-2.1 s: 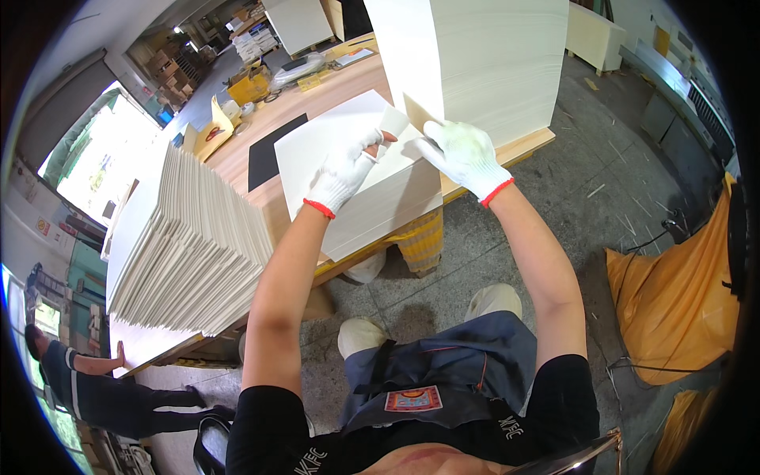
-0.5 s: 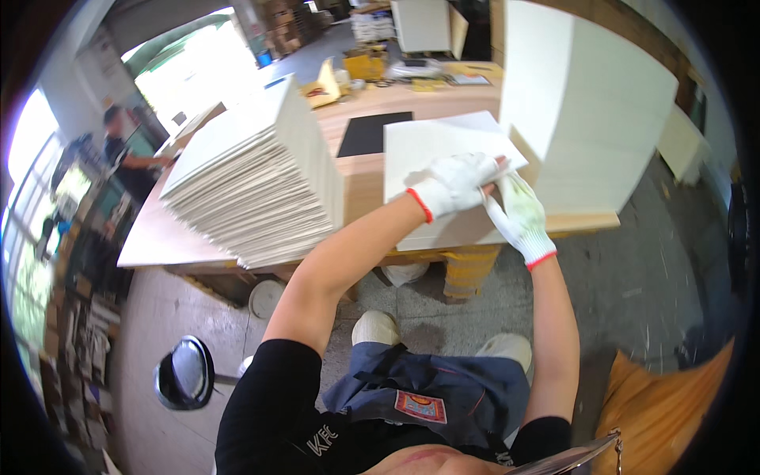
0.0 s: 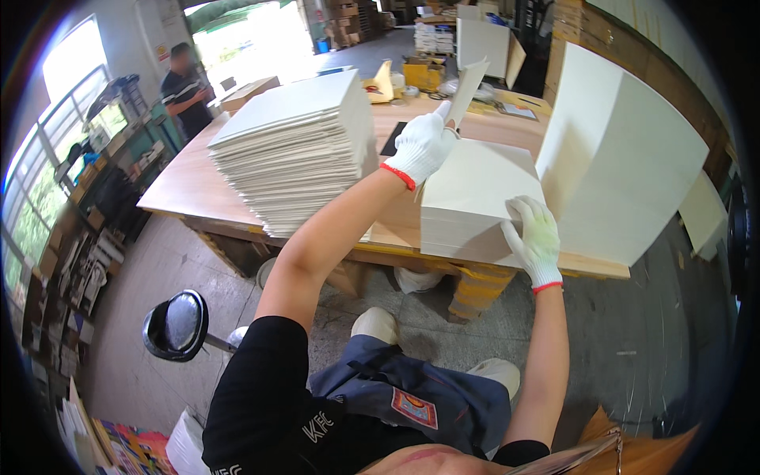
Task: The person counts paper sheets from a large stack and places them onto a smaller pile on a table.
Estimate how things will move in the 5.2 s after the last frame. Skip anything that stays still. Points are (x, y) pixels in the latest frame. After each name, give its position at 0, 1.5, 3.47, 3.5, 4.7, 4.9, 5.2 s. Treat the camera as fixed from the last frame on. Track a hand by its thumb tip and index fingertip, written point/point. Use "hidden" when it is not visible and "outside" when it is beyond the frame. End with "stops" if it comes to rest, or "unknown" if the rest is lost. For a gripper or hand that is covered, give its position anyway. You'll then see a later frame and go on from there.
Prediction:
bunch of white paper sheets: (463, 97) (277, 98) (283, 101) stops
left hand: (452, 126)/(449, 106) (236, 108)/(244, 103) (512, 187)/(524, 184) (512, 190)/(524, 190) (512, 201)/(532, 180) (509, 207)/(533, 184) (501, 208)/(525, 189)
right hand: (509, 223)/(515, 204) (508, 228)/(514, 203) (537, 213)/(549, 222) (537, 212)/(550, 219) (545, 194)/(555, 204) (495, 241)/(518, 204) (492, 236)/(512, 195)

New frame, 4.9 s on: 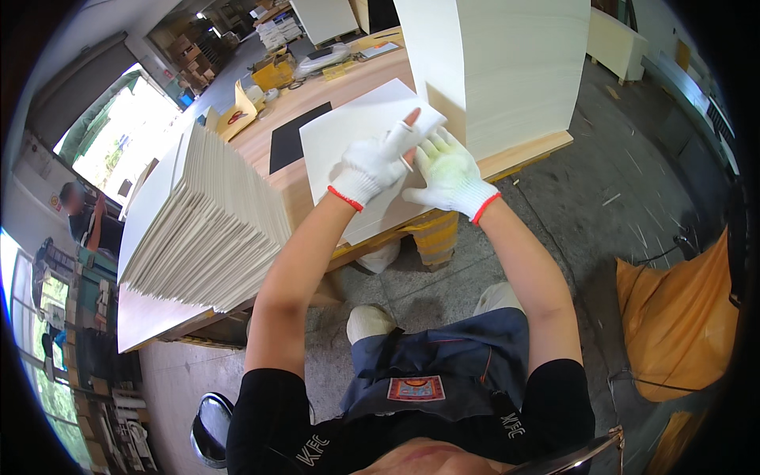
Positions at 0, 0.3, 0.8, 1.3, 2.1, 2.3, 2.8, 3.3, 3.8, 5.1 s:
bunch of white paper sheets: (356, 137) (357, 141) (301, 93) (115, 148) (150, 190) (150, 201) stops
bunch of white paper sheets: hidden hidden (335, 155) (335, 155) (335, 155) (335, 155) (335, 155) (356, 130) (360, 128) (357, 140)
left hand: (403, 153)/(414, 116) (395, 160)/(408, 126) (292, 109)/(288, 95) (90, 180)/(87, 169) (101, 243)/(107, 233) (109, 260)/(96, 243) (400, 143)/(403, 138) (407, 148)/(418, 135) (412, 150)/(416, 129) (404, 146)/(412, 110)
right hand: (411, 194)/(412, 144) (404, 191)/(400, 140) (409, 187)/(396, 147) (395, 189)/(382, 147) (404, 189)/(393, 148) (404, 187)/(401, 147) (438, 139)/(456, 141) (438, 114)/(444, 132) (437, 115)/(444, 135) (408, 174)/(421, 140)

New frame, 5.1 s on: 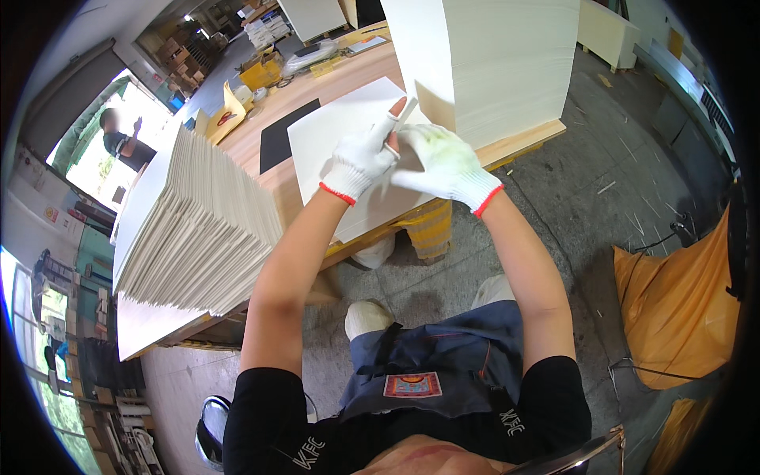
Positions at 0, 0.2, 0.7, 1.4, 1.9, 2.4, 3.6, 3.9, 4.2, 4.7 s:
bunch of white paper sheets: (347, 134) (351, 134) (203, 113) (137, 189) (151, 189) (141, 201) stops
left hand: (395, 138)/(403, 102) (388, 147)/(397, 111) (167, 123)/(163, 110) (137, 219)/(124, 224) (97, 263)/(98, 261) (369, 146)/(380, 138) (394, 137)/(405, 130) (401, 148)/(402, 133) (396, 135)/(403, 122) (406, 150)/(406, 134)
right hand: (400, 167)/(413, 132) (405, 188)/(405, 138) (407, 187)/(391, 145) (411, 187)/(394, 142) (408, 188)/(396, 142) (428, 134)/(449, 137) (424, 120)/(442, 124) (429, 108)/(438, 130) stops

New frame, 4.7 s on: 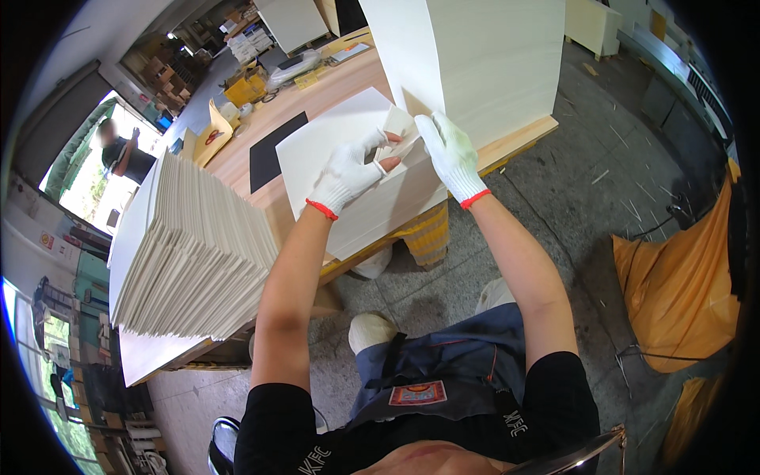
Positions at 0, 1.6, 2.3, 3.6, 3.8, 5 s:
bunch of white paper sheets: (338, 139) (92, 200) (139, 211) (134, 230) stops
bunch of white paper sheets: hidden (299, 194) (299, 194) (339, 140) stops
left hand: (398, 162)/(397, 145) (108, 223)/(101, 219) (115, 258)/(99, 268) (391, 161)/(397, 142) (395, 168)/(397, 143) (378, 163)/(382, 128)
right hand: (421, 117)/(431, 136) (405, 193)/(386, 149) (402, 193)/(389, 152) (416, 116)/(425, 134) (418, 117)/(425, 133) (395, 191)/(386, 147)

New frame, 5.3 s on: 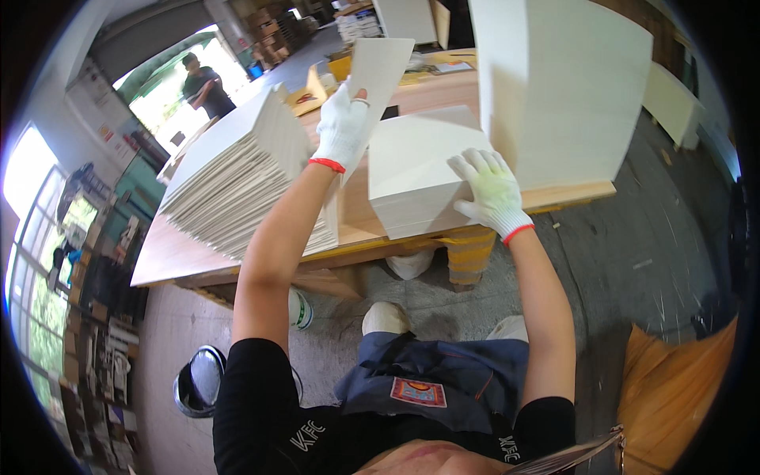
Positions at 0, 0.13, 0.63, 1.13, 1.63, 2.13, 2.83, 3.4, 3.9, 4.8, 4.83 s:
bunch of white paper sheets: (372, 89) (317, 84) (202, 111) (212, 136) stops
bunch of white paper sheets: (422, 154) (422, 154) (422, 154) (422, 154) (422, 154) (429, 138) (425, 138) (427, 138) (424, 141) (266, 62) (248, 60)
left hand: (361, 94)/(356, 78) (296, 79)/(293, 67) (189, 133)/(182, 128) (169, 161)/(162, 166) (389, 154)/(406, 136) (465, 165)/(476, 157) (459, 153)/(473, 144) (468, 171)/(473, 159) (461, 161)/(474, 131) (236, 63)/(235, 63) (213, 64)/(215, 61)
right hand: (463, 199)/(457, 162) (463, 199)/(457, 162) (469, 201)/(461, 163) (466, 199)/(459, 162) (491, 165)/(506, 166) (493, 139)/(499, 156) (499, 161)/(510, 171) (498, 140)/(499, 163) (478, 166)/(488, 157) (463, 196)/(456, 163) (464, 196)/(457, 162)

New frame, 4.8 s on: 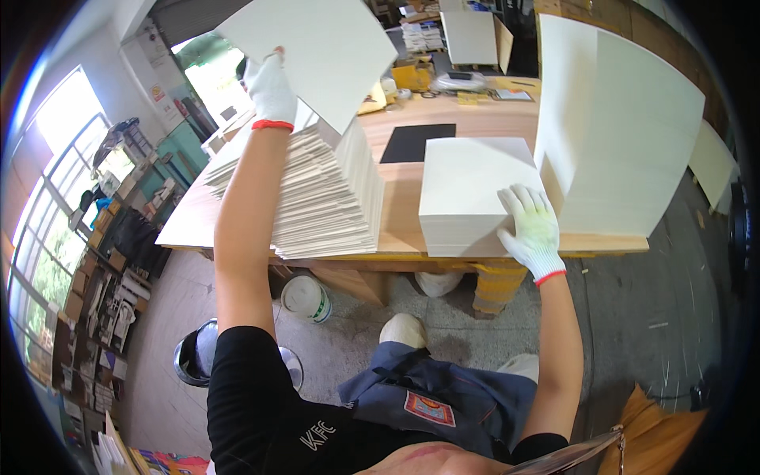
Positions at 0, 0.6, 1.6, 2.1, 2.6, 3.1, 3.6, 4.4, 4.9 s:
bunch of white paper sheets: (315, 53) (271, 111) (283, 123) stops
left hand: (282, 51)/(283, 49) (240, 131)/(234, 128) (506, 195)/(518, 193) (513, 208)/(521, 191) (509, 188)/(520, 186) (511, 188)/(523, 188) (510, 191)/(521, 190) (515, 210)/(520, 198) (512, 201)/(525, 181)
right hand: (506, 227)/(505, 193) (500, 226)/(501, 194) (538, 177)/(542, 188) (548, 180)/(546, 197) (538, 200)/(552, 207) (542, 203)/(555, 210) (546, 181)/(543, 202) (547, 184)/(547, 204) (525, 210)/(538, 201)

